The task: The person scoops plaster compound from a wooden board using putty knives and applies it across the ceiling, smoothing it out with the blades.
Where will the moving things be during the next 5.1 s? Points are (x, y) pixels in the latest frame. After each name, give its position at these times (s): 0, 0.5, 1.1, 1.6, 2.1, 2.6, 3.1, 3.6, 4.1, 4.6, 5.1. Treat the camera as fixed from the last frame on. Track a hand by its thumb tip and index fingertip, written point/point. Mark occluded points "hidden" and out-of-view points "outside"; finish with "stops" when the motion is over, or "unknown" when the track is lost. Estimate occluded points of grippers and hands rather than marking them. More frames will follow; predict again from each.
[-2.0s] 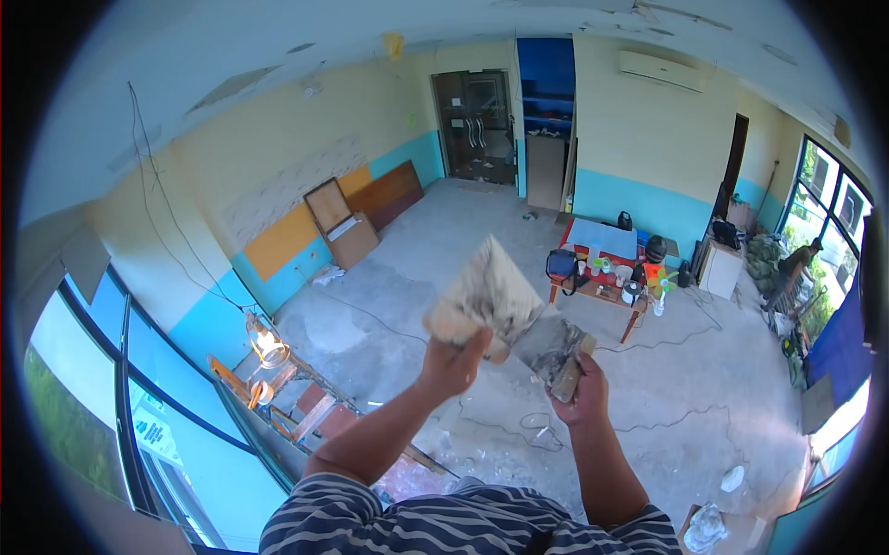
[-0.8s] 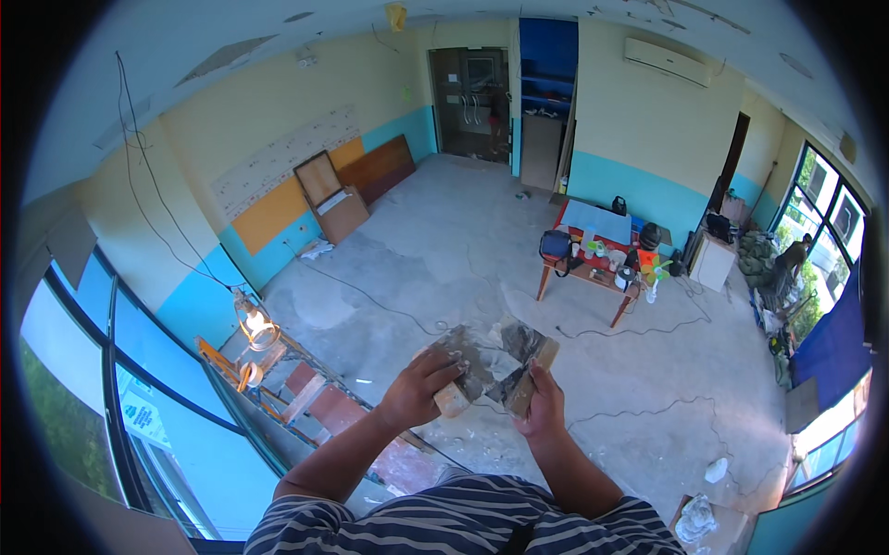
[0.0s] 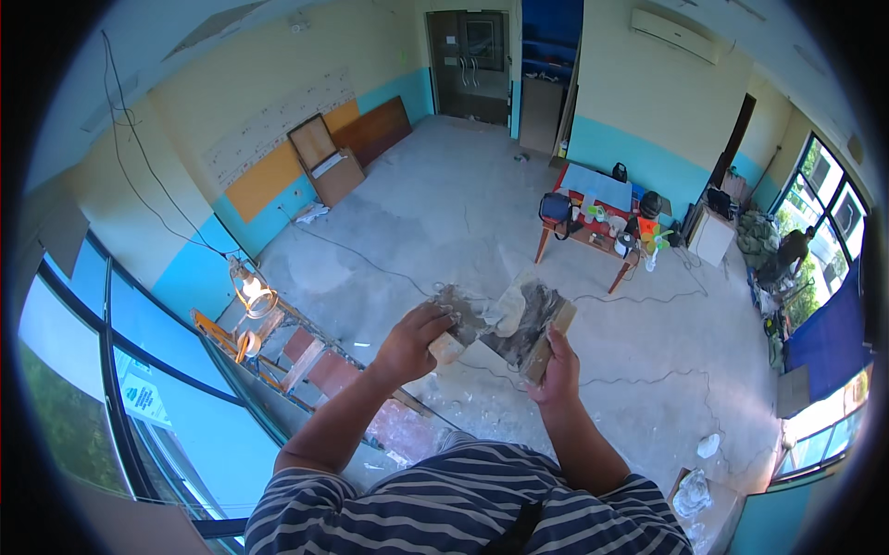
wide wooden-handled putty knife: (454, 319) (420, 274) (429, 297) (415, 320) (193, 3) hidden hidden hidden (496, 208) (580, 342) (583, 361)
smaller wooden-handled putty knife: (531, 327) (523, 318) (524, 315) (488, 336) (550, 323) (600, 343) (624, 363) (622, 372) (631, 347) (675, 344) (647, 403)
left hand: (441, 346)/(454, 319) (416, 299)/(418, 290) (414, 308)/(420, 290) (416, 299)/(426, 296) (198, 2)/(191, 7) unknown
right hand: (553, 327)/(535, 316) (544, 318)/(528, 309) (548, 310)/(532, 300) (505, 325)/(485, 319) (572, 324)/(559, 307) (613, 370)/(602, 364) (635, 394)/(624, 386) (634, 401)/(622, 395) (650, 356)/(641, 332) (658, 361)/(676, 334) (639, 433)/(665, 418)

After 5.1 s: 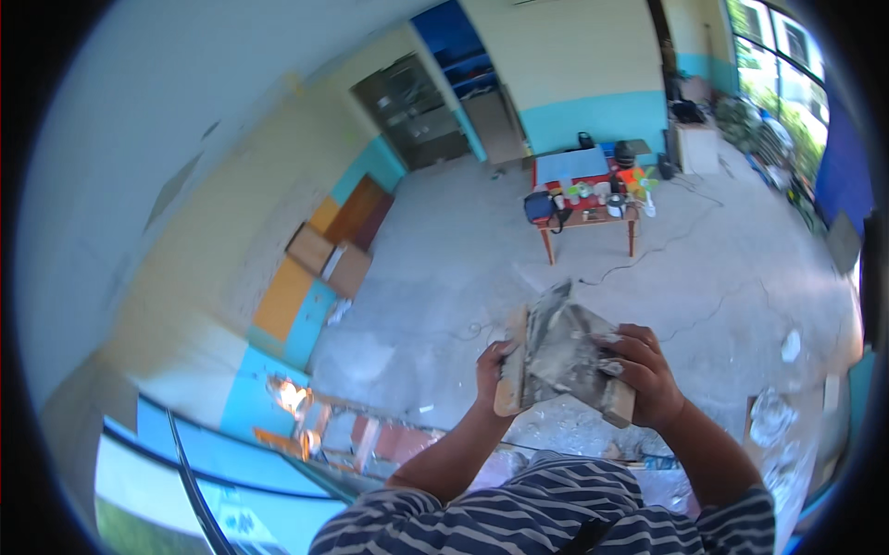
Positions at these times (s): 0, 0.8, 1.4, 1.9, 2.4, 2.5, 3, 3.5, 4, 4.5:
wide wooden-handled putty knife: (535, 347) (333, 192) hidden hidden hidden hidden hidden hidden hidden hidden
smaller wooden-handled putty knife: (583, 365) (665, 386) hidden hidden hidden hidden hidden hidden hidden hidden
left hand: (487, 348)/(519, 334) (325, 223)/(324, 204) unknown
right hand: (596, 395)/(605, 374) (659, 394)/(663, 382) (672, 390)/(676, 381) (695, 401)/(697, 398) (720, 399)/(723, 397) (719, 399)/(723, 398) (709, 392)/(712, 392) (714, 398)/(717, 398) (726, 404)/(727, 402) (718, 399)/(720, 392)

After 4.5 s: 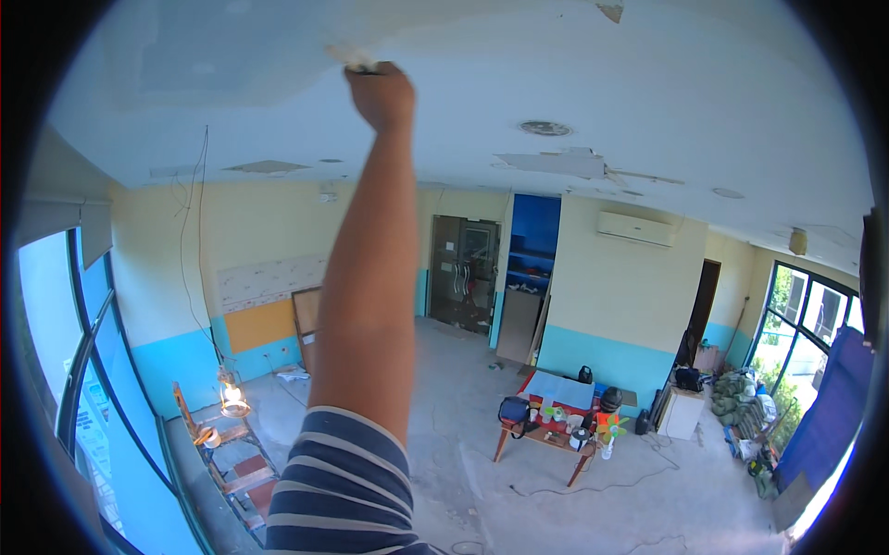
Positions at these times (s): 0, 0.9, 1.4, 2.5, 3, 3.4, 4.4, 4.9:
wide wooden-handled putty knife: (356, 60) (336, 241) (474, 498) (477, 483) (494, 508) (500, 486) (371, 34) outside
smaller wooden-handled putty knife: hidden outside (523, 514) (554, 504) (529, 516) (553, 512) hidden hidden
left hand: (384, 64)/(364, 62) (339, 244)/(329, 243) (475, 504)/(480, 489) (465, 509)/(466, 500) (475, 496)/(497, 495) (473, 472)/(495, 470) (361, 28)/(340, 36) outside
right hand: outside outside (543, 514)/(533, 510) (573, 506)/(561, 498) (527, 525)/(543, 508) (552, 527)/(559, 516) outside outside

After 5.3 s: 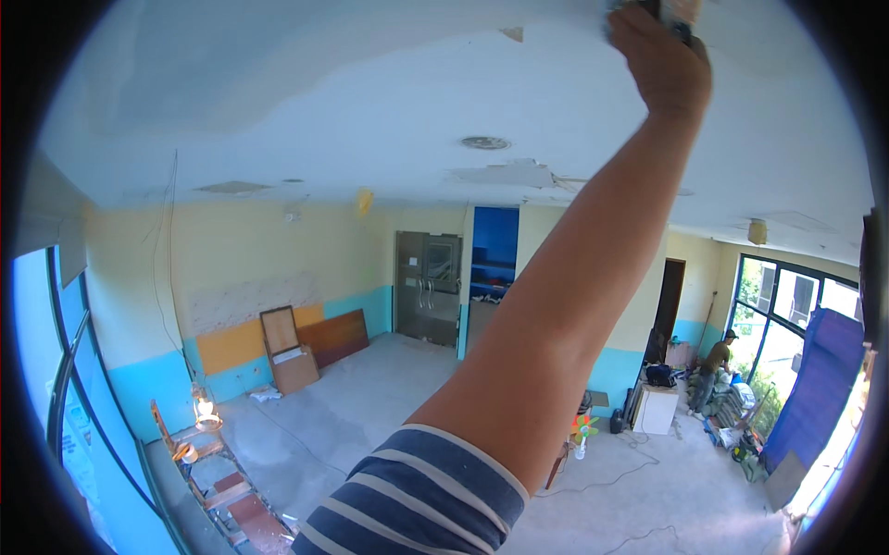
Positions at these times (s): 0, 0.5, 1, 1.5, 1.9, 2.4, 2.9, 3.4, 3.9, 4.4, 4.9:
wide wooden-handled putty knife: (667, 14) (305, 100) (265, 105) (317, 45) (507, 2) (718, 47) (545, 469) (488, 493) (503, 503) (521, 514) (561, 494)
smaller wooden-handled putty knife: hidden hidden hidden hidden hidden hidden (569, 509) (531, 507) (593, 499) (535, 533) outside
left hand: (685, 42)/(636, 14) (333, 106)/(319, 104) (279, 103)/(262, 104) (357, 52)/(324, 59) (550, 19)/(491, 12) (727, 103)/(706, 75) (535, 487)/(542, 466) (471, 510)/(480, 498) (485, 493)/(494, 496) (512, 499)/(533, 507) (540, 473)/(563, 478)
right hand: outside (572, 551)/(577, 544) (528, 528)/(535, 521) (541, 541)/(550, 533) outside outside (583, 519)/(575, 514) (547, 509)/(537, 502) (604, 514)/(605, 501) (526, 552)/(546, 540) outside

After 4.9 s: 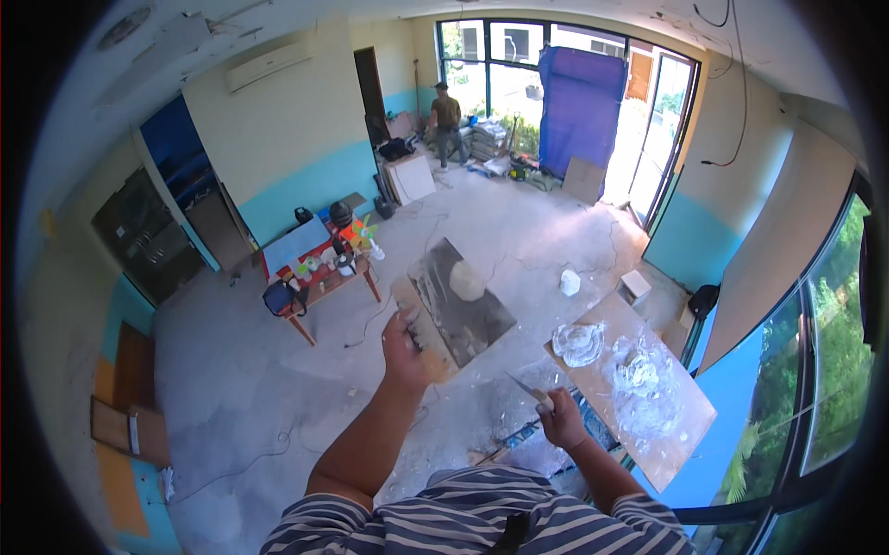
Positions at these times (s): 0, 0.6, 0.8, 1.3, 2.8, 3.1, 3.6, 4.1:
wide wooden-handled putty knife: (453, 308) outside hidden hidden hidden hidden hidden (521, 306)
smaller wooden-handled putty knife: (533, 394) (640, 404) (662, 413) (688, 428) hidden (666, 395) (631, 373) (547, 296)
left hand: (412, 309)/(436, 293) outside unknown
right hand: (541, 409)/(543, 398) (639, 423)/(647, 415) (660, 430)/(664, 426) (675, 459)/(679, 459) (668, 446)/(671, 448) (666, 423)/(664, 423) (645, 381)/(638, 378) (567, 298)/(547, 289)

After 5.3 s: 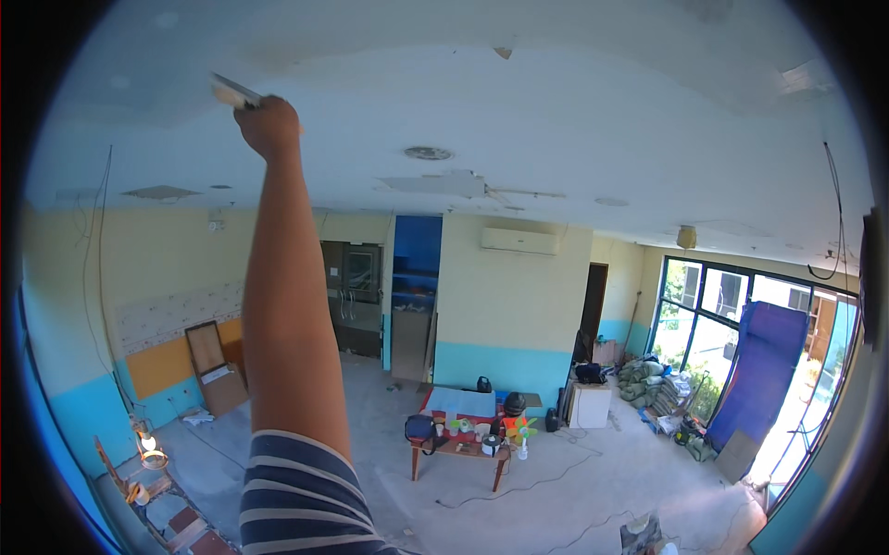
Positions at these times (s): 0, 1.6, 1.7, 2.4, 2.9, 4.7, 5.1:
wide wooden-handled putty knife: (236, 92) (216, 125) (224, 136) (228, 61) (459, 15) outside (698, 549)
smaller wooden-handled putty knife: (640, 536) (595, 527) (591, 527) (572, 548) outside outside hidden
left hand: (273, 98)/(254, 106) (255, 127)/(240, 133) (236, 129)/(221, 137) (263, 71)/(233, 80) (505, 34)/(442, 25) outside (673, 527)/(690, 531)
right hand: (636, 552)/(643, 545) (611, 554)/(604, 552) (604, 552)/(598, 551) outside outside outside unknown

